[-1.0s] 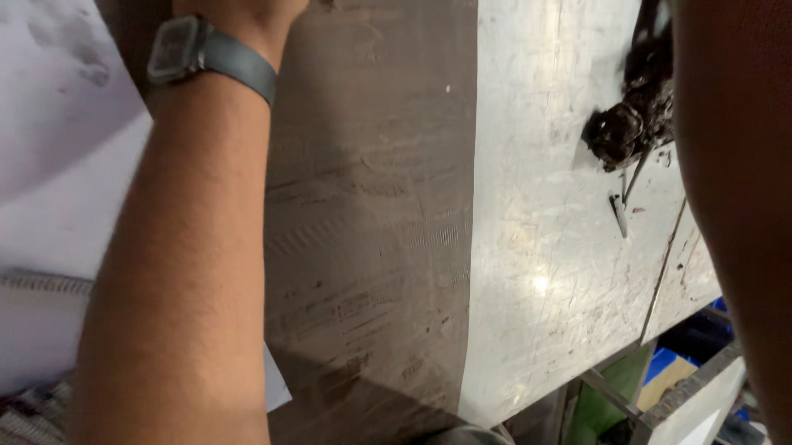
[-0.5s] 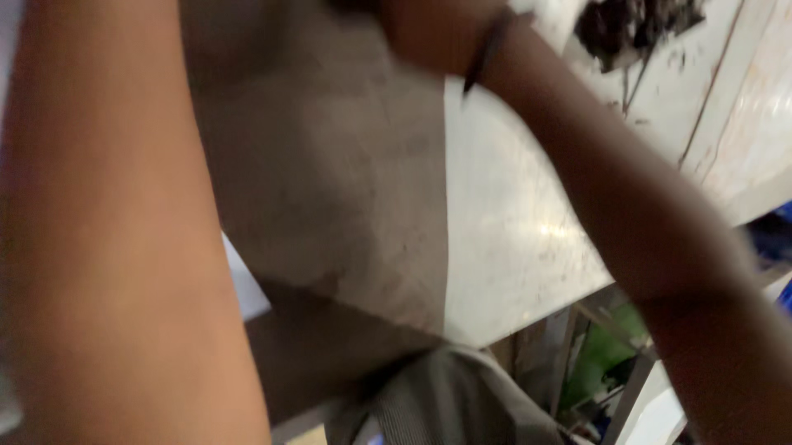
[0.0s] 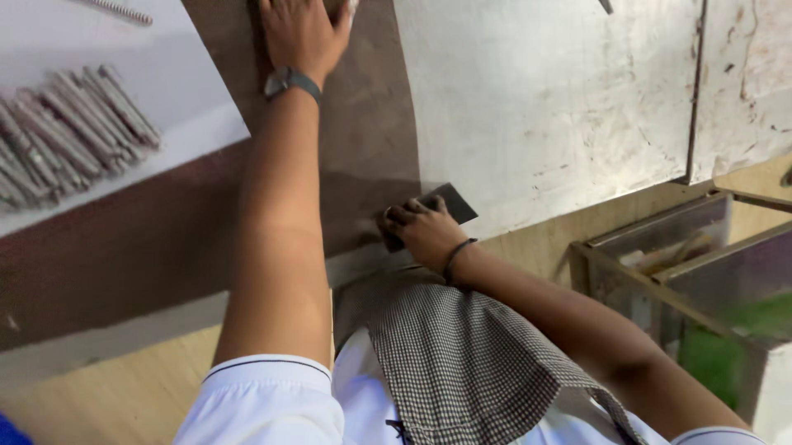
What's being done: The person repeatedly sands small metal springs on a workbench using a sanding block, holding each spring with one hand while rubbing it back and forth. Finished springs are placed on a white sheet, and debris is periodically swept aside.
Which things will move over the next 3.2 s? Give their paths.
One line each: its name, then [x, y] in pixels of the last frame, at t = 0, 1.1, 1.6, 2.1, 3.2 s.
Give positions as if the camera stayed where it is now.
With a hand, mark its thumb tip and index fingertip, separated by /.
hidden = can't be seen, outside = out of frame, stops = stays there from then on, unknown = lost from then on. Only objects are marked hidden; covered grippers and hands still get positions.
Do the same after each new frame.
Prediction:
flat rectangular metal scraper: [431, 215] [587, 140] [645, 156] [519, 183] [510, 169]
left hand: [352, 4]/outside [407, 144]/[375, 100] outside outside [389, 104]/[366, 52]
right hand: [409, 237]/[387, 219] [588, 124]/[627, 110] [648, 150]/[656, 162] [490, 202]/[507, 161] [482, 172]/[496, 144]

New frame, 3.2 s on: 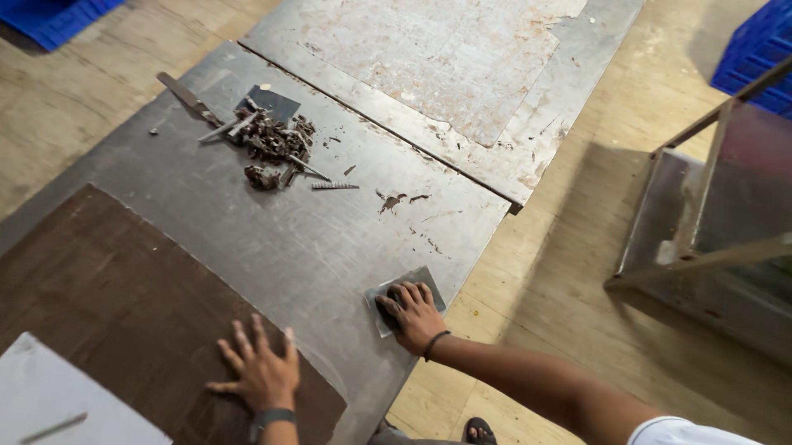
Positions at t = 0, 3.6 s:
flat rectangular metal scraper: [406, 300] [386, 310]
right hand: [389, 319]/[379, 295] [377, 334]/[363, 315]

